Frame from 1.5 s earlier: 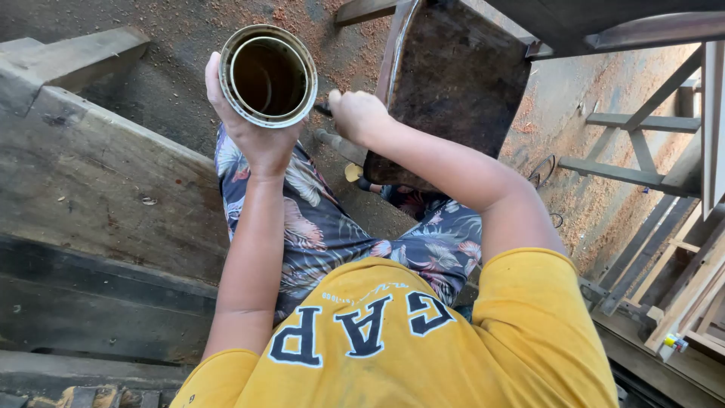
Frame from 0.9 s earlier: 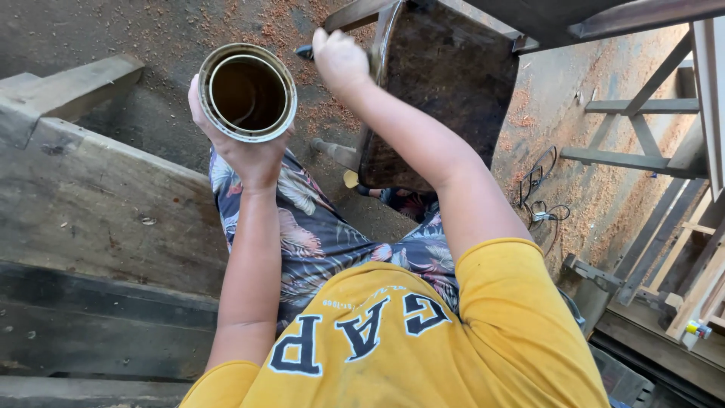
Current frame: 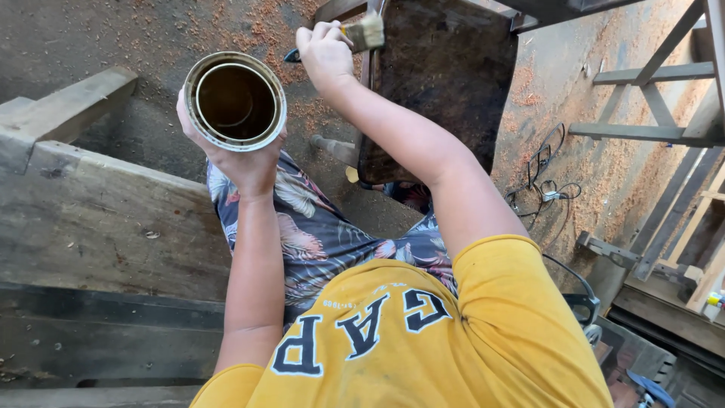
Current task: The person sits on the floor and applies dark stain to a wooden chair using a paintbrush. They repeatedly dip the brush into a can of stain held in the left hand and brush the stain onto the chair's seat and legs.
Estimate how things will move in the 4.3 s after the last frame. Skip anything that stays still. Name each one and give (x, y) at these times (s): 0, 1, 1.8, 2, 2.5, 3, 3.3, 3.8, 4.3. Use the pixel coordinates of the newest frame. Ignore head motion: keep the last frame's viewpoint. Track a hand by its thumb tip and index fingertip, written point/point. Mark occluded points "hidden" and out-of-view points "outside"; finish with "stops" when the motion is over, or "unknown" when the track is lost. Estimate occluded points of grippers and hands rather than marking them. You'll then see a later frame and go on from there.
open can of wood stain: (236, 103) (237, 98) (241, 108) (235, 103) (240, 101) (236, 103) (237, 109) (233, 111) (214, 88)
yellow-handled paintbrush: (342, 40) hidden (350, 75) (353, 147) (335, 130) (336, 146) (345, 150) (440, 157) (454, 131)
left hand: (289, 107)/(191, 94) (281, 96)/(181, 88) (289, 105)/(188, 103) (285, 107)/(186, 102) (282, 94)/(190, 95) (281, 93)/(185, 99) (283, 96)/(185, 110) (277, 98)/(180, 109) (266, 105)/(167, 117)
right hand: (321, 40)/(318, 35) (342, 49)/(339, 41) (359, 85)/(360, 79) (360, 168)/(349, 148) (331, 132)/(332, 116) (325, 141)/(327, 123) (333, 147)/(332, 138) (424, 160)/(426, 163) (446, 133)/(444, 134)

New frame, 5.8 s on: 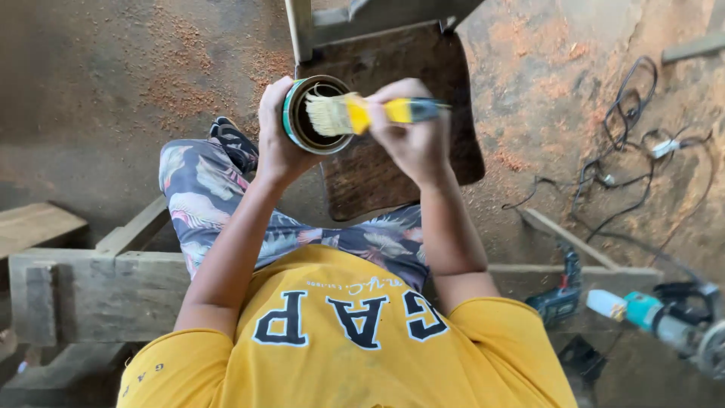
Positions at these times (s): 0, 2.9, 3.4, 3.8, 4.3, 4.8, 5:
open can of wood stain: (317, 114) (241, 125) (237, 126) (241, 129) (225, 130) (230, 130) (231, 129)
yellow-handled paintbrush: (368, 113) hidden outside (322, 50) (323, 80) (313, 60) (316, 89)
left hand: (333, 140)/(287, 86) (264, 156)/(204, 105) (261, 158)/(203, 107) (265, 163)/(206, 110) (257, 161)/(188, 113) stops

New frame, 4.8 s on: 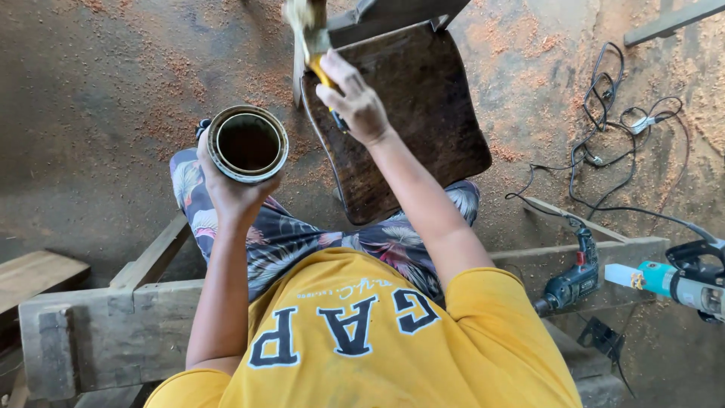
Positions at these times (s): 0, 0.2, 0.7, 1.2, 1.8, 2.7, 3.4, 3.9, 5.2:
open can of wood stain: (248, 144) (248, 142) (255, 141) (262, 137) (263, 143) (280, 133) (282, 140) (274, 140) (300, 141)
yellow-handled paintbrush: (321, 68) (319, 100) (327, 90) (331, 83) (453, 71) (339, 89) (333, 91) (386, 67) (451, 53)
left hand: (276, 172)/(210, 129) (278, 170)/(208, 128) (282, 168)/(219, 124) (291, 164)/(229, 116) (292, 172)/(232, 123) (308, 167)/(261, 113) (311, 166)/(261, 119) (304, 171)/(246, 121) (322, 173)/(275, 118)
right hand: (323, 90)/(322, 87) (320, 115)/(318, 114) (331, 102)/(326, 104) (330, 102)/(332, 102) (440, 73)/(445, 75) (339, 109)/(339, 108) (343, 106)/(341, 107) (378, 76)/(376, 81) (445, 58)/(451, 64)

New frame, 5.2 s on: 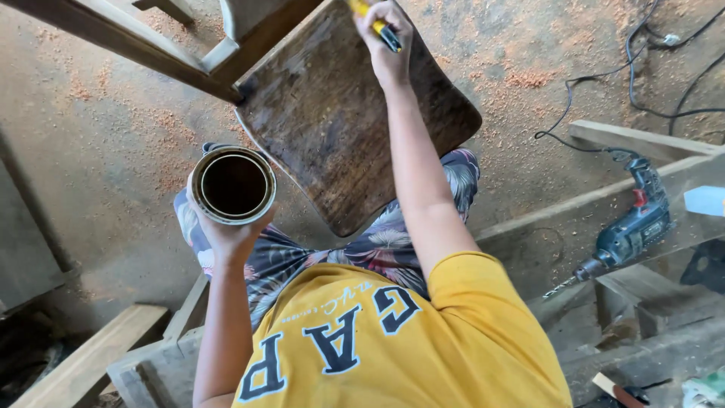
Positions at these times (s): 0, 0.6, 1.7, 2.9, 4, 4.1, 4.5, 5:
open can of wood stain: (233, 186) (225, 183) (223, 187) (194, 191) (196, 193) (199, 191) (210, 187) (251, 169)
yellow-handled paintbrush: (369, 16) (351, 36) (374, 3) (261, 97) (385, 7) (343, 44) (375, 13) (296, 154)
left hand: (270, 208)/(198, 174) (265, 204)/(201, 173) (262, 207)/(188, 179) (244, 211)/(178, 186) (242, 207)/(172, 183) (244, 204)/(175, 180) (255, 201)/(183, 174) (282, 190)/(212, 161)
right hand: (366, 23)/(374, 29) (349, 45)/(357, 51) outside (278, 119)/(279, 123) (375, 11)/(374, 18) (337, 50)/(338, 58) (362, 28)/(363, 34) (297, 151)/(305, 139)

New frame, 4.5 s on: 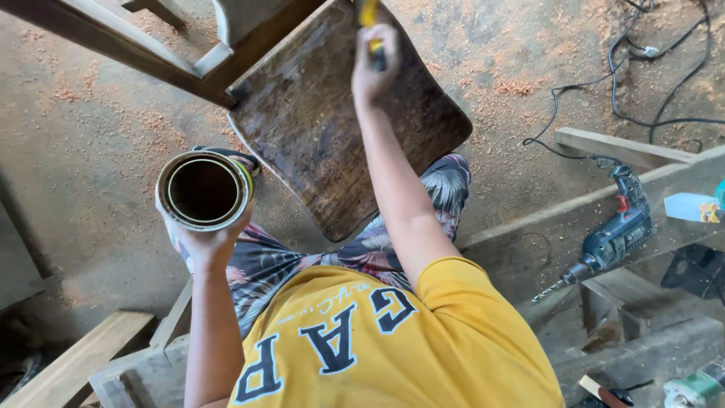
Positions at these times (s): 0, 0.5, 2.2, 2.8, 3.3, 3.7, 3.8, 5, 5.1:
open can of wood stain: (205, 192) (247, 174) (233, 192) (213, 199) (219, 199) (225, 193) stops
yellow-handled paintbrush: (370, 23) (293, 159) (226, 19) (215, 83) (222, 34) (234, 41) (241, 49) (224, 60) (234, 48)
left hand: (249, 206)/(177, 179) (277, 195)/(207, 166) (261, 215)/(191, 185) (244, 217)/(172, 190) (252, 217)/(182, 192) (257, 214)/(190, 184) stops
right hand: (358, 37)/(358, 43) (295, 156)/(302, 144) (214, 12)/outside (232, 97)/(204, 89) (209, 39)/(211, 34) (229, 42)/(230, 28) (235, 37)/(239, 30) (225, 60)/(228, 55) (231, 50)/(245, 57)

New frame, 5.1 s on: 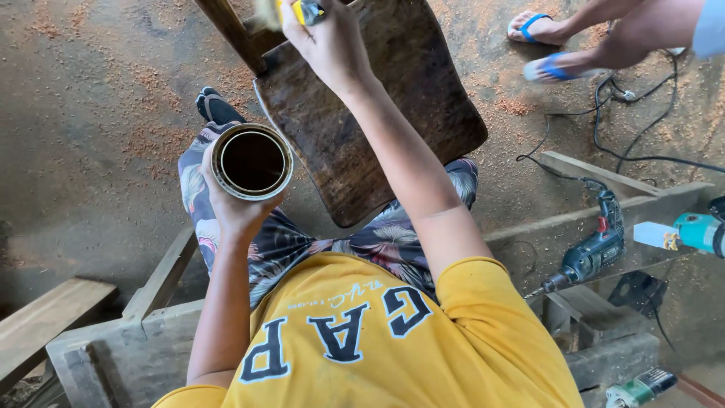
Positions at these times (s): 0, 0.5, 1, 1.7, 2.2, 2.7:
open can of wood stain: (252, 162) (253, 162) (253, 164) (243, 163) (241, 164) (286, 143)
yellow-handled paintbrush: (289, 10) (286, 16) (292, 9) (265, 42) (322, 52) (329, 161)
left hand: (281, 183)/(219, 141) (282, 183)/(219, 142) (285, 184)/(220, 143) (276, 185)/(210, 145) (272, 186)/(206, 144) (302, 173)/(254, 120)
right hand: (286, 11)/(296, 21) (288, 16)/(287, 7) (296, 15)/(304, 16) (276, 60)/(264, 56) (306, 68)/(308, 62) (328, 163)/(330, 161)

